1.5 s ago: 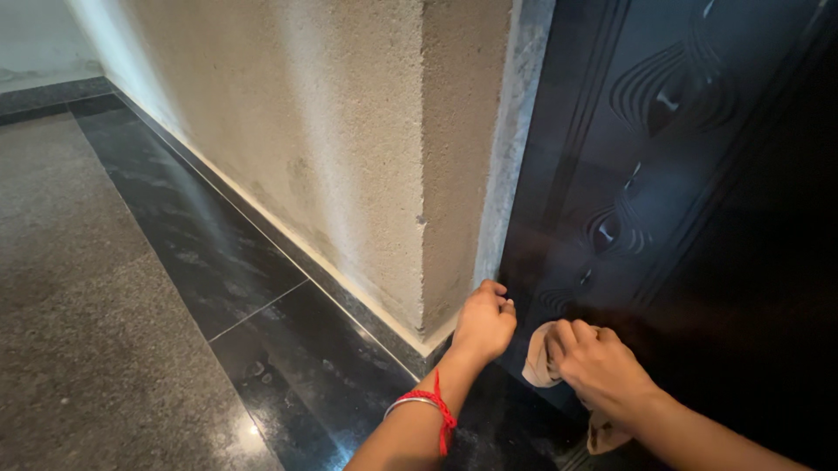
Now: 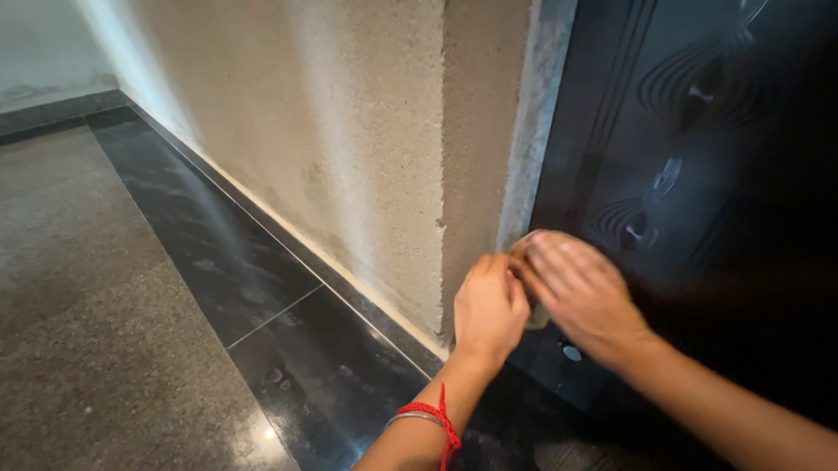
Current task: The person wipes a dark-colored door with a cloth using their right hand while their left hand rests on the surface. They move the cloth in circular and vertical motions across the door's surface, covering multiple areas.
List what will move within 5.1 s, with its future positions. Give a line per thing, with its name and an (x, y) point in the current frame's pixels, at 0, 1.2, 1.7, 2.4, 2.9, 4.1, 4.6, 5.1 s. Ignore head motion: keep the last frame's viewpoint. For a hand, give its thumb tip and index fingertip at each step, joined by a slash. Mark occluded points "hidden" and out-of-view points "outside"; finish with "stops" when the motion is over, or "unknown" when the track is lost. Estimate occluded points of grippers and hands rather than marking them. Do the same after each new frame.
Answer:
tan cloth: (532, 277) (597, 396) (615, 367) (709, 305) (756, 300) (611, 328) (684, 221) (585, 227)
left hand: (507, 279)/(513, 270) (520, 289)/(524, 280) (550, 311)/(546, 308) (579, 290)/(562, 285) (598, 251)/(585, 252) (542, 221)/(551, 217) (556, 192)/(573, 182) (574, 121)/(593, 112)
right hand: (549, 302)/(531, 263) (620, 414)/(586, 382) (663, 397)/(624, 350) (771, 343)/(733, 287) (796, 333)/(760, 278) (635, 343)/(618, 298) (716, 251)/(704, 188) (597, 257)/(595, 208)

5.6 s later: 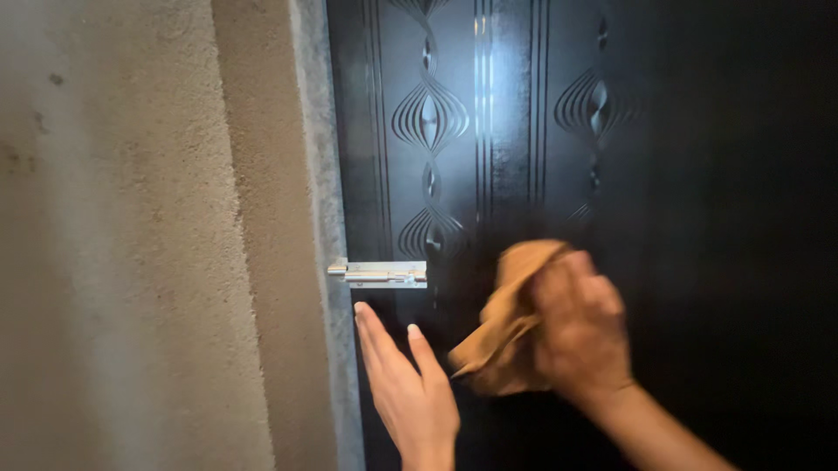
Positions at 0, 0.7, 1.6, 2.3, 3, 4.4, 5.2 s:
tan cloth: (517, 318) (609, 342) (632, 387) (667, 291) (600, 312) (706, 376) (640, 406)
left hand: (413, 330)/(358, 307) (533, 286)/(480, 261) (567, 314)/(528, 283) (626, 346)/(594, 289) (602, 344)/(624, 299) (722, 399)/(756, 350) (659, 438)/(685, 385)
right hand: (541, 319)/(544, 274) (620, 324)/(613, 314) (643, 382)/(627, 370) (698, 304)/(684, 294) (822, 314)/(830, 264) (786, 331)/(828, 285) (773, 330)/(815, 283)

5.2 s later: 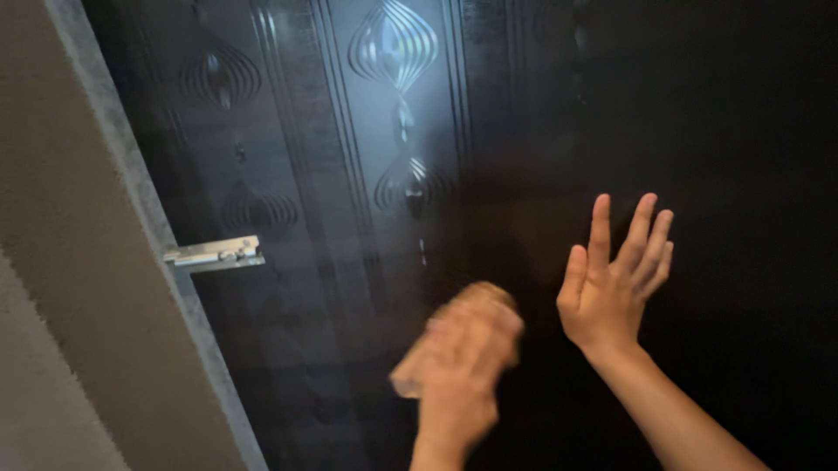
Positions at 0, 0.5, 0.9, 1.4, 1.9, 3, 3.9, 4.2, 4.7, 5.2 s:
tan cloth: (458, 338) (292, 321) (415, 345) (217, 346) (433, 331) (438, 242) (630, 183) (572, 216) (646, 158) (710, 198)
left hand: (478, 365)/(495, 313) (333, 333)/(310, 289) (444, 365)/(460, 324) (249, 326)/(199, 324) (458, 354)/(480, 311) (447, 286)/(456, 232) (410, 277)/(370, 233) (411, 278)/(374, 232) (419, 281)/(366, 239) (421, 283)/(365, 246)
right hand: (574, 250)/(605, 198) (569, 252)/(600, 202) (563, 257)/(589, 206) (566, 256)/(596, 206) (559, 262)/(587, 210) (435, 337)/(459, 262) (620, 222)/(616, 185) (560, 258)/(563, 226) (635, 189)/(642, 154) (677, 225)/(704, 185)

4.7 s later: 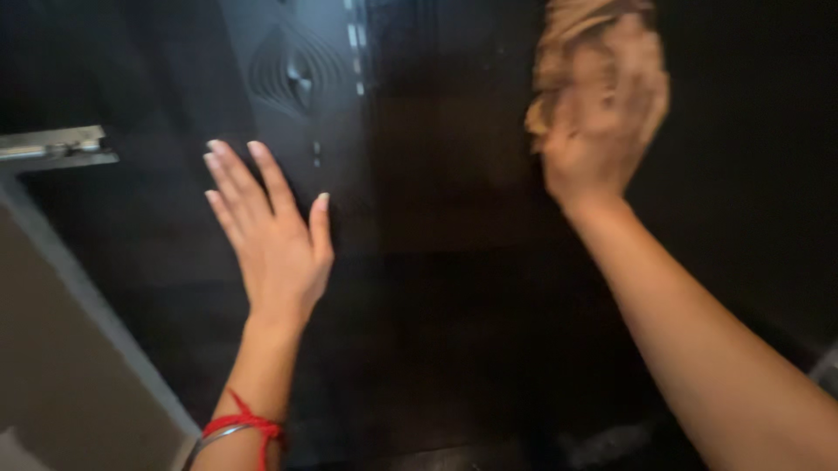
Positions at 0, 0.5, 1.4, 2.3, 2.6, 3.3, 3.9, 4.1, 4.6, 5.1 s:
tan cloth: (583, 59) (640, 108) (672, 191) (620, 188) (516, 197) (751, 134) (477, 157) (603, 88) (698, 172) (516, 126)
left hand: (324, 196)/(252, 144) (326, 199)/(254, 153) (321, 202)/(239, 174) (398, 177)/(306, 164) (409, 200)/(329, 161) (402, 212)/(344, 170) (416, 189)/(382, 130) (415, 182)/(389, 119) (415, 183)/(387, 121) (417, 198)/(395, 137)
right hand: (568, 96)/(579, 54) (604, 139)/(637, 93) (636, 193)/(692, 172) (584, 205)/(628, 155) (519, 247)/(499, 193) (710, 169)/(738, 121) (488, 200)/(468, 162) (590, 146)/(581, 100) (665, 199)/(693, 159) (531, 170)/(501, 132)

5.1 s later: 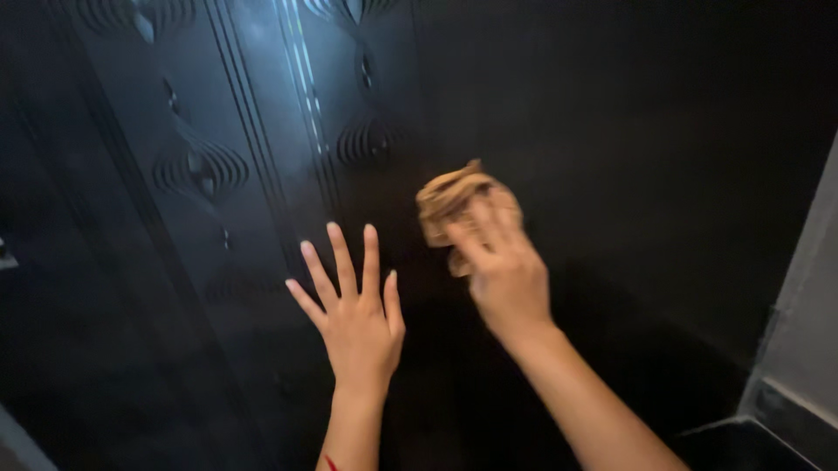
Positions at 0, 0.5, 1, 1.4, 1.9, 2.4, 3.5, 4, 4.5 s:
tan cloth: (465, 209) (671, 255) (485, 255) (588, 242) (524, 271) (611, 251) (452, 256) (472, 391) (457, 245)
left hand: (392, 274)/(369, 228) (389, 278)/(370, 230) (392, 288)/(362, 243) (390, 302)/(370, 256) (389, 303)/(366, 257) (393, 307)/(368, 261) (362, 299)/(334, 257) (357, 299)/(330, 260) (374, 310)/(347, 267)
right hand: (482, 242)/(454, 215) (651, 253)/(675, 233) (494, 296)/(470, 257) (565, 264)/(580, 225) (519, 307)/(516, 257) (580, 278)/(609, 237) (466, 297)/(441, 279) (475, 414)/(452, 398) (473, 290)/(456, 271)

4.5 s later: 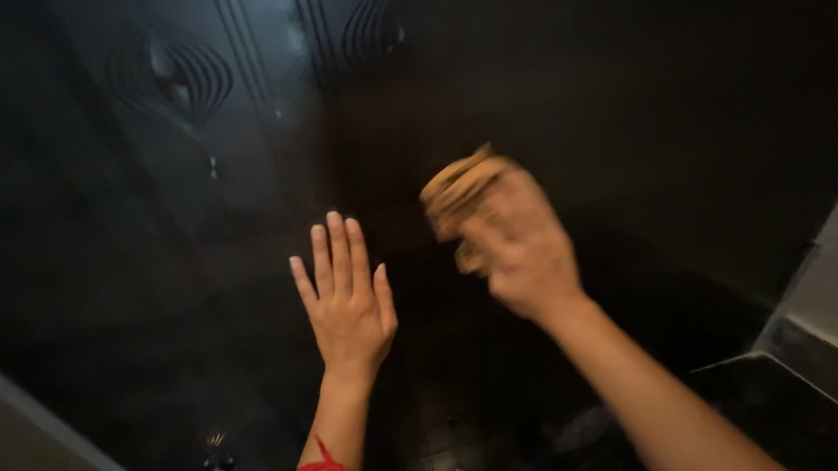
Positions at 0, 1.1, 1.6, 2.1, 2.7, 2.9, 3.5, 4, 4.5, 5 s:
tan cloth: (469, 199) (618, 230) (487, 186) (557, 270) (686, 158) (698, 263) (680, 195) (641, 312) (628, 225) (612, 357)
left hand: (380, 269)/(349, 224) (399, 236)/(353, 188) (410, 225)/(359, 179) (408, 210)/(349, 169) (470, 268)/(450, 218) (487, 279)/(477, 229) (493, 299)/(492, 249) (493, 324)/(494, 276) (490, 329)/(499, 281) (485, 343)/(497, 291)
right hand: (485, 247)/(467, 227) (583, 241)/(614, 209) (492, 222)/(493, 170) (535, 289)/(560, 254) (643, 197)/(677, 149) (662, 266)/(700, 241) (651, 223)/(690, 181) (611, 316)/(647, 304) (600, 248)/(636, 214) (592, 337)/(631, 338)

